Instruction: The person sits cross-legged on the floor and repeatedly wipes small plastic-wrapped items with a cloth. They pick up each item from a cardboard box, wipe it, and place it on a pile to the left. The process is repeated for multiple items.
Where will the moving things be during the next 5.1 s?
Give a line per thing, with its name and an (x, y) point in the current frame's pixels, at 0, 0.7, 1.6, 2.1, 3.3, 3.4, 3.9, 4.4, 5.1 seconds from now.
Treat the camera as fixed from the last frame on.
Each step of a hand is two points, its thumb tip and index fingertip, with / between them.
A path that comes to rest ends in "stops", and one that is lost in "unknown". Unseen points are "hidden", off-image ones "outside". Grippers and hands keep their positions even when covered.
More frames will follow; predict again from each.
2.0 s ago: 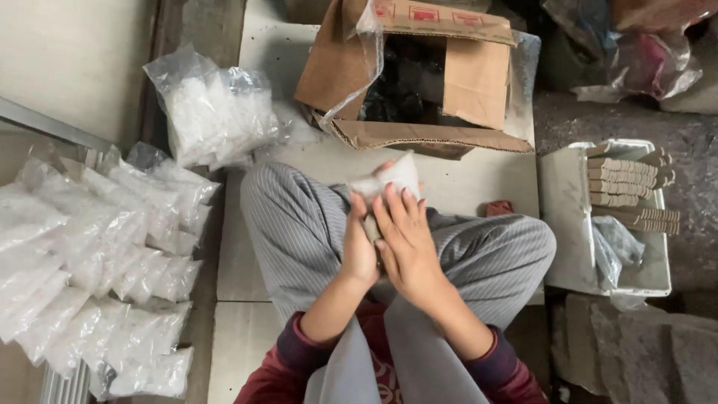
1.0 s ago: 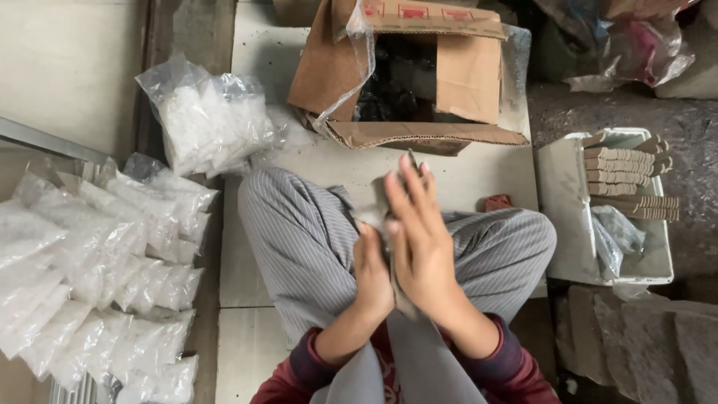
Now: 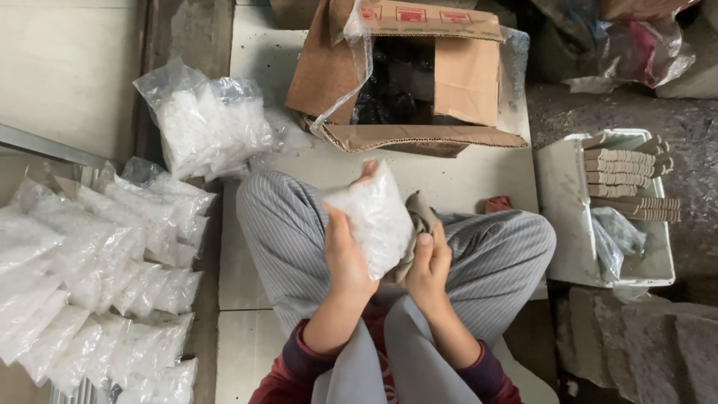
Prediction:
clear plastic packet of white granules: (374, 219) (393, 234) (395, 262) (380, 225) (392, 217) (393, 219) (418, 258) (410, 280) (419, 276)
grey-brown wiping cloth: (417, 224) (498, 250) (389, 184) (411, 217) (467, 209) (430, 197) (438, 216) (397, 229) (423, 203)
left hand: (334, 196)/(354, 178) (358, 205)/(391, 172) (380, 208)/(409, 209) (344, 213)/(371, 164) (398, 213)/(379, 184) (409, 218)/(394, 184) (426, 258)/(414, 229) (423, 269)/(413, 259) (438, 267)/(423, 247)
right hand: (432, 228)/(412, 211) (529, 261)/(485, 232) (396, 210)/(377, 179) (424, 213)/(401, 193) (501, 227)/(477, 203) (433, 234)/(435, 185) (447, 189)/(442, 188) (380, 223)/(389, 216) (409, 184)/(417, 194)

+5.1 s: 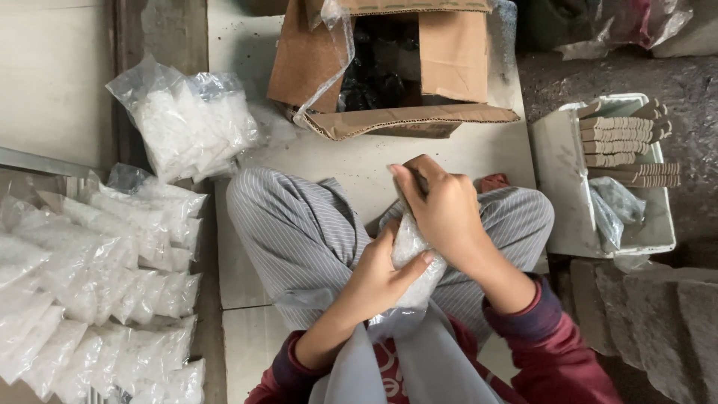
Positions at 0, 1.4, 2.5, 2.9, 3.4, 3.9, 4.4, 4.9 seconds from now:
clear plastic packet of white granules: (413, 264) (413, 264) (404, 256) (404, 253) (387, 242) (380, 241) (393, 240) (379, 235)
grey-brown wiping cloth: (413, 189) (480, 197) (417, 234) (435, 238) (438, 211) (452, 201) (462, 195) (438, 216)
left hand: (431, 254)/(416, 233) (424, 270)/(408, 250) (403, 239)/(401, 241) (390, 224)/(395, 232) (354, 205)/(367, 232) (339, 204)/(361, 219) (358, 204)/(380, 229) (339, 208)/(362, 225)
right hand: (397, 170)/(406, 180) (518, 120)/(483, 140) (405, 237)/(396, 216) (421, 248)/(422, 222) (424, 233)/(425, 199) (445, 214)/(458, 177) (469, 187)/(477, 169) (427, 218)/(431, 207)

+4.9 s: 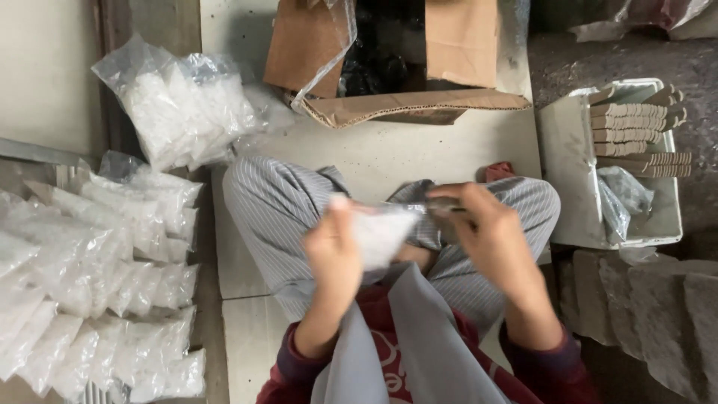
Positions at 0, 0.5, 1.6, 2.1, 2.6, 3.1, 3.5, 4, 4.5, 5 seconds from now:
clear plastic packet of white granules: (381, 233) (357, 210) (407, 214) (405, 216) (378, 214) (381, 218) (390, 206) (411, 242) (364, 229) (389, 222)
grey-brown wiping cloth: (443, 213) (458, 208) (414, 256) (420, 255) (454, 227) (470, 196) (495, 218) (424, 211) (419, 234) (428, 231)
left hand: (340, 205)/(364, 222) (281, 170)/(317, 161) (351, 184)/(331, 175) (399, 218)/(393, 220) (370, 202)/(372, 209) (374, 202)/(372, 213) (390, 200)/(381, 211) (403, 207)/(410, 217) (416, 162)/(415, 183) (412, 192)/(400, 200)
right hand: (432, 215)/(436, 205) (501, 195)/(485, 170) (415, 211)/(420, 218) (409, 225)/(408, 237) (446, 238)/(445, 224) (502, 191)/(506, 204) (588, 231)/(580, 179) (439, 258)/(399, 220) (415, 228)/(432, 192) (421, 202)/(416, 111)

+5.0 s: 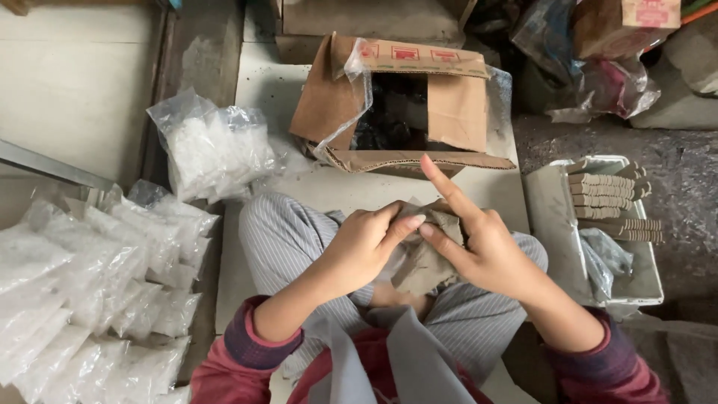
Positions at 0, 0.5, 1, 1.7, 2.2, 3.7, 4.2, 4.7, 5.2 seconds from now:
clear plastic packet of white granules: (398, 245) (403, 233) (425, 249) (414, 234) (423, 258) (416, 258) (418, 241) (419, 181) (391, 218)
grey-brown wiping cloth: (432, 252) (432, 248) (457, 258) (471, 235) (469, 231) (455, 244) (483, 242) (410, 205) (413, 254)
left hand: (420, 218)/(407, 229) (412, 206)/(406, 214) (442, 215)/(410, 229) (430, 201)/(410, 210) (434, 193)/(410, 253) (430, 199)/(409, 239) (420, 192)/(418, 216) (376, 198)/(404, 199) (336, 198)/(361, 172)
right hand: (426, 229)/(425, 155) (428, 235)/(428, 167) (444, 274)/(437, 187) (449, 260)/(439, 192) (463, 238)/(477, 181) (467, 253)/(453, 189) (475, 247)/(451, 200) (403, 252)/(385, 202) (430, 244)/(407, 237)

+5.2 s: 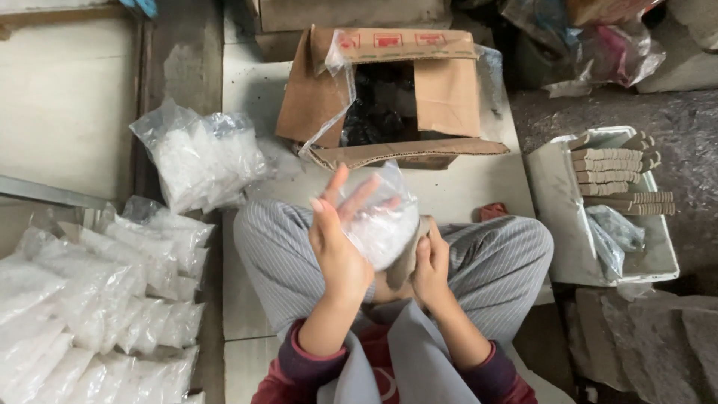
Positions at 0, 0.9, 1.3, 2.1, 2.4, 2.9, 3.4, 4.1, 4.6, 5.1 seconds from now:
clear plastic packet of white granules: (379, 219) (344, 192) (358, 183) (359, 205) (367, 193) (373, 195) (385, 185) (392, 224) (389, 201) (373, 209)
grey-brown wiping cloth: (411, 249) (392, 233) (380, 239) (416, 188) (416, 222) (398, 202) (394, 227) (459, 211) (401, 242) (425, 221)
left hand: (320, 203)/(345, 173) (388, 214)/(366, 198) (339, 198)/(399, 189) (317, 207)/(346, 176) (322, 199)/(351, 157) (346, 214)/(385, 186) (324, 205)/(361, 172) (355, 202)/(398, 178) (367, 206)/(392, 226) (332, 191)/(366, 184)
right hand: (427, 239)/(404, 232) (389, 242)/(387, 231) (370, 273)/(378, 210) (425, 205)/(433, 170) (403, 235)/(426, 204) (402, 207)/(395, 163) (372, 252)/(374, 210) (416, 219)/(424, 198) (382, 289)/(371, 263) (427, 241)/(410, 245)

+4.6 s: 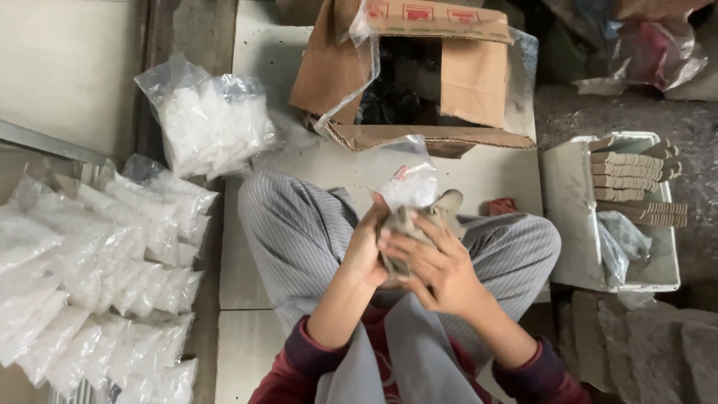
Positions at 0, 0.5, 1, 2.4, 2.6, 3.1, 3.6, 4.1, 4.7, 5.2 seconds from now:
clear plastic packet of white granules: (406, 185) (388, 192) (258, 214) (16, 240) (16, 240) (16, 240) hidden hidden hidden hidden
grey-brown wiping cloth: (417, 230) (442, 210) (307, 229) (303, 290) (421, 246) (498, 100) (437, 41) (438, 27) hidden hidden
open cardboard box: (408, 76) (408, 76) (408, 76) (408, 76) (408, 76) (421, 75) (418, 54) (424, 51) (425, 38) (423, 40)
left hand: (384, 189)/(408, 212) (350, 170)/(384, 165) (180, 232)/(216, 200) outside (195, 250)/(185, 233) (386, 58)/(360, 71) (308, 41)/(310, 43) (392, 80)/(391, 78) (333, 59)/(338, 45) (316, 53)/(324, 45)
right hand: (393, 276)/(384, 249) (442, 231)/(423, 233) (291, 230)/(289, 226) (288, 290)/(273, 285) (400, 235)/(392, 235) (469, 90)/(467, 84) (418, 10)/(415, 8) outside (401, 61)/(393, 48) (396, 102)/(390, 113)

